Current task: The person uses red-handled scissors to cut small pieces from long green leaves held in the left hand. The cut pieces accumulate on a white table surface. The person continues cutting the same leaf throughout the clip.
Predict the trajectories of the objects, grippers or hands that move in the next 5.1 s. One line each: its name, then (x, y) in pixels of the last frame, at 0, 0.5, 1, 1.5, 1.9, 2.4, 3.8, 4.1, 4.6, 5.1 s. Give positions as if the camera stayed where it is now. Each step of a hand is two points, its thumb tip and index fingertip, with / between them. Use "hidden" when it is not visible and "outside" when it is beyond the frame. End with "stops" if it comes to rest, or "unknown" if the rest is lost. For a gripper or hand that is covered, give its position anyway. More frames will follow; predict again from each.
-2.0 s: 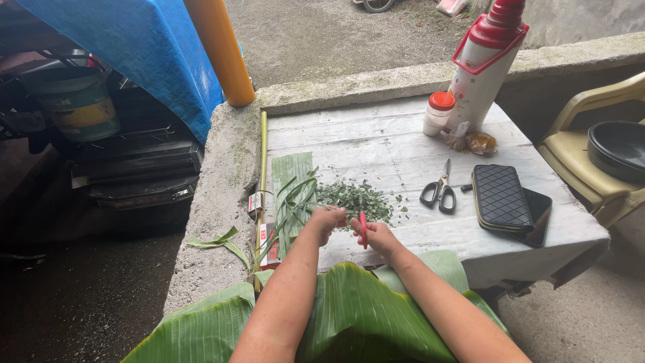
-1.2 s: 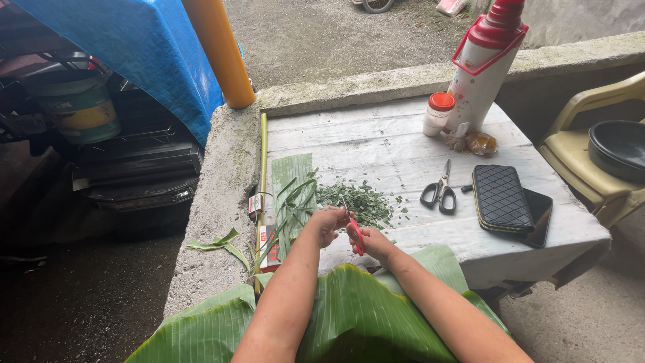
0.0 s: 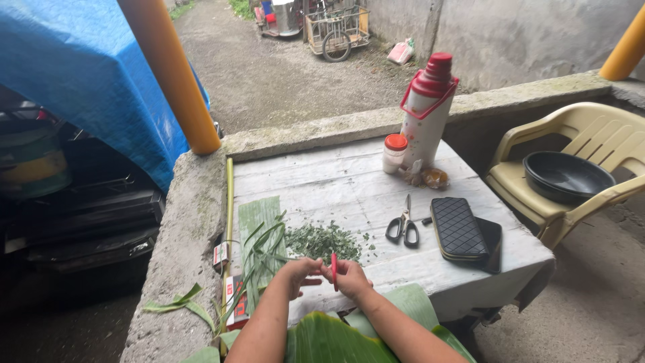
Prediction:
thin green leaf strip: (298, 259) (305, 254) (288, 244) (288, 247) (289, 247) (292, 249) (297, 245) (299, 245) (303, 254) (302, 252)
left hand: (322, 262)/(321, 265) (326, 259)/(325, 260) (309, 243)/(307, 246) (313, 244)/(312, 248) (314, 246)/(313, 250) (318, 249)/(315, 252) (318, 243)/(315, 247) (321, 243)/(321, 248) (331, 257)/(330, 262) (329, 257)/(329, 260)
right hand: (321, 268)/(326, 272) (332, 267)/(334, 266) (325, 262)/(328, 279) (323, 268)/(328, 285) (321, 270)/(329, 286) (322, 269)/(330, 286) (321, 270)/(326, 285) (325, 266)/(330, 281) (330, 263)/(332, 261) (327, 264)/(328, 260)

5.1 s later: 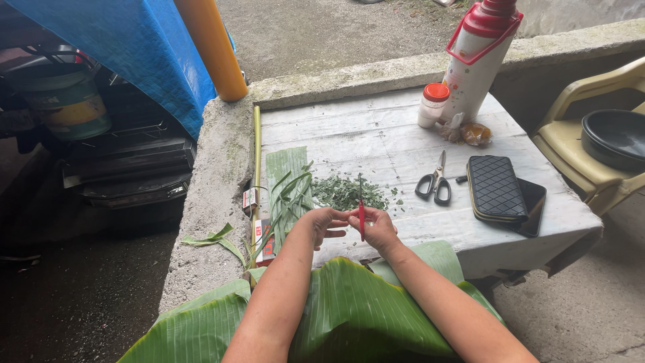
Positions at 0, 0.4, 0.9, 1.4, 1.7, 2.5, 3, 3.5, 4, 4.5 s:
red-handled scissors: (362, 213) (368, 208) (352, 219) (351, 222) (348, 222) (348, 225) (362, 211) (370, 208) (347, 225) (348, 224)
thin green leaf strip: (322, 208) (326, 207) (310, 200) (315, 202) (316, 201) (317, 203) (320, 208) (323, 207) (308, 199) (310, 199)
left hand: (350, 213)/(350, 216) (350, 212)/(347, 215) (332, 201)/(330, 202) (335, 205)/(335, 205) (331, 202)/(333, 203) (338, 205)/(337, 208) (346, 213)/(346, 214) (348, 212)/(346, 214) (330, 197)/(327, 202) (332, 196)/(334, 201)
right hand: (348, 220)/(349, 217) (355, 217)/(355, 215) (343, 220)/(346, 235) (344, 220)/(348, 240) (341, 223)/(348, 241) (342, 224)/(349, 242) (349, 218)/(350, 216) (356, 215)/(356, 216) (341, 224)/(345, 243) (344, 221)/(345, 242)

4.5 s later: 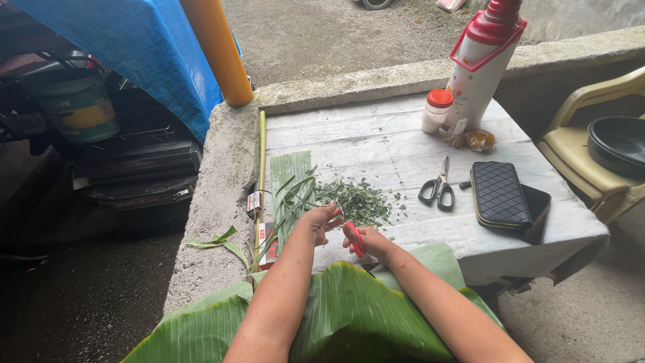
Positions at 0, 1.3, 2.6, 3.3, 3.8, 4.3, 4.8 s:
red-handled scissors: (351, 229) (365, 216) (370, 212) (354, 225) (351, 227) (352, 227) (360, 220)
thin green leaf strip: (313, 204) (325, 213) (336, 211) (328, 219) (328, 220) (331, 221) (333, 217)
left hand: (335, 200)/(338, 206) (351, 215)/(350, 219) (347, 209)/(345, 210) (338, 209)/(337, 210) (337, 209)/(335, 210) (339, 210)/(339, 212) (335, 210)/(334, 209)
right hand: (347, 226)/(348, 247) (353, 222)/(354, 223) (356, 216)/(359, 220) (348, 223)/(350, 243) (346, 225)/(350, 247) (347, 225)/(351, 246) (348, 222)/(351, 232)

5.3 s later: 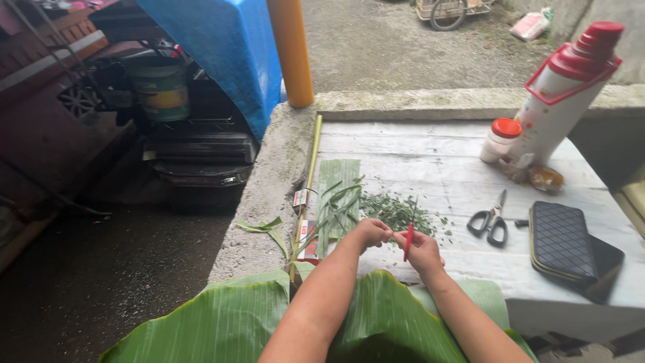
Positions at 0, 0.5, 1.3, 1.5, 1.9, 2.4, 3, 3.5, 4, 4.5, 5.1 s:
red-handled scissors: (410, 233) (415, 232) (391, 242) (394, 241) (393, 242) (399, 239) (412, 234) (391, 244) (394, 245) (394, 244) (404, 235)
thin green leaf strip: (389, 238) (394, 240) (378, 232) (381, 233) (378, 233) (383, 235) (390, 240) (370, 227) (378, 237) (378, 237) (387, 237)
left hand: (392, 232)/(391, 234) (394, 237)/(390, 238) (378, 223)/(378, 222) (382, 223)/(381, 223) (379, 222)/(377, 221) (383, 223)/(381, 224) (387, 236)/(384, 238) (373, 213)/(371, 217) (382, 223)/(380, 227) (382, 225)/(381, 228) (386, 236)/(386, 237)
right hand: (396, 236)/(396, 236) (401, 237)/(401, 236) (385, 240)/(386, 261) (388, 238)/(389, 259) (387, 239)/(387, 260) (391, 238)/(391, 253) (397, 237)/(398, 240) (386, 242)/(386, 262) (386, 243)/(389, 263) (385, 243)/(389, 262) (390, 239)/(393, 240)

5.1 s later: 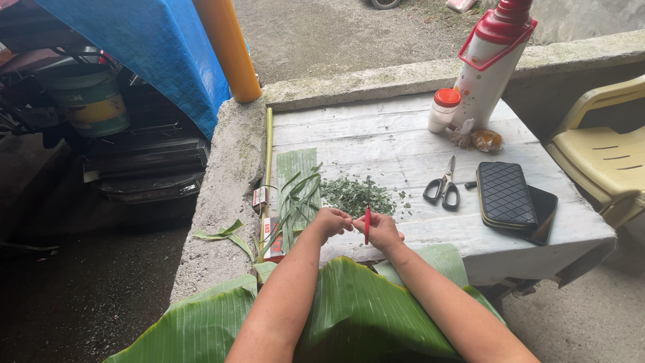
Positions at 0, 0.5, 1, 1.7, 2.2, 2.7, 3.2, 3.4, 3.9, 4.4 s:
red-handled scissors: (367, 217) (373, 214) (359, 224) (356, 227) (357, 229) (356, 229) (367, 218) (373, 213) (354, 230) (357, 228)
thin green leaf strip: (352, 222) (355, 222) (336, 215) (343, 218) (344, 221) (344, 222) (351, 223) (353, 221) (340, 220) (343, 219)
left hand: (350, 221)/(351, 221) (353, 221)/(351, 222) (335, 207)/(335, 208) (340, 207)/(339, 208) (343, 211)/(342, 212) (345, 213)/(345, 213) (351, 220)/(350, 222) (352, 218)/(349, 221) (338, 206)/(337, 209) (340, 206)/(339, 209)
right hand: (354, 223)/(357, 224) (360, 220)/(361, 220) (350, 224)/(353, 240) (348, 227)/(354, 245) (348, 227)/(355, 246) (348, 228)/(356, 245) (355, 224)/(358, 224) (358, 220)/(361, 221) (348, 229)/(354, 249) (350, 228)/(357, 246)

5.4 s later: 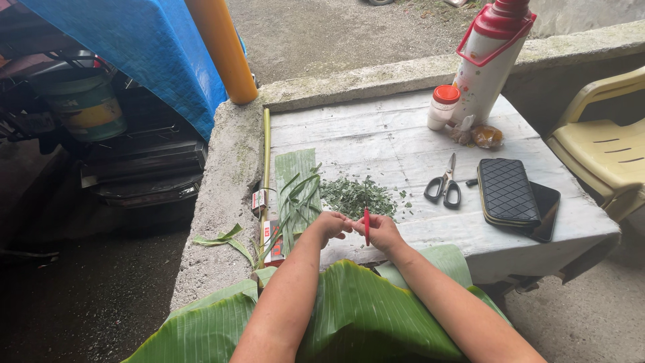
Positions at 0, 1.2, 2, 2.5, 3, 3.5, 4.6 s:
red-handled scissors: (366, 218) (357, 227) (357, 227) (366, 220) (373, 215) (355, 228) (368, 217)
left hand: (352, 222)/(351, 224) (342, 208)/(342, 210) (342, 209)/(341, 212) (350, 219)/(350, 220) (351, 216)/(349, 220) (341, 209)/(339, 212) (349, 217)/(348, 219)
right hand: (354, 224)/(358, 227) (351, 226)/(356, 245) (351, 226)/(357, 246) (354, 223)/(356, 228) (358, 222)/(359, 224) (349, 228)/(354, 248) (355, 219)/(358, 227)

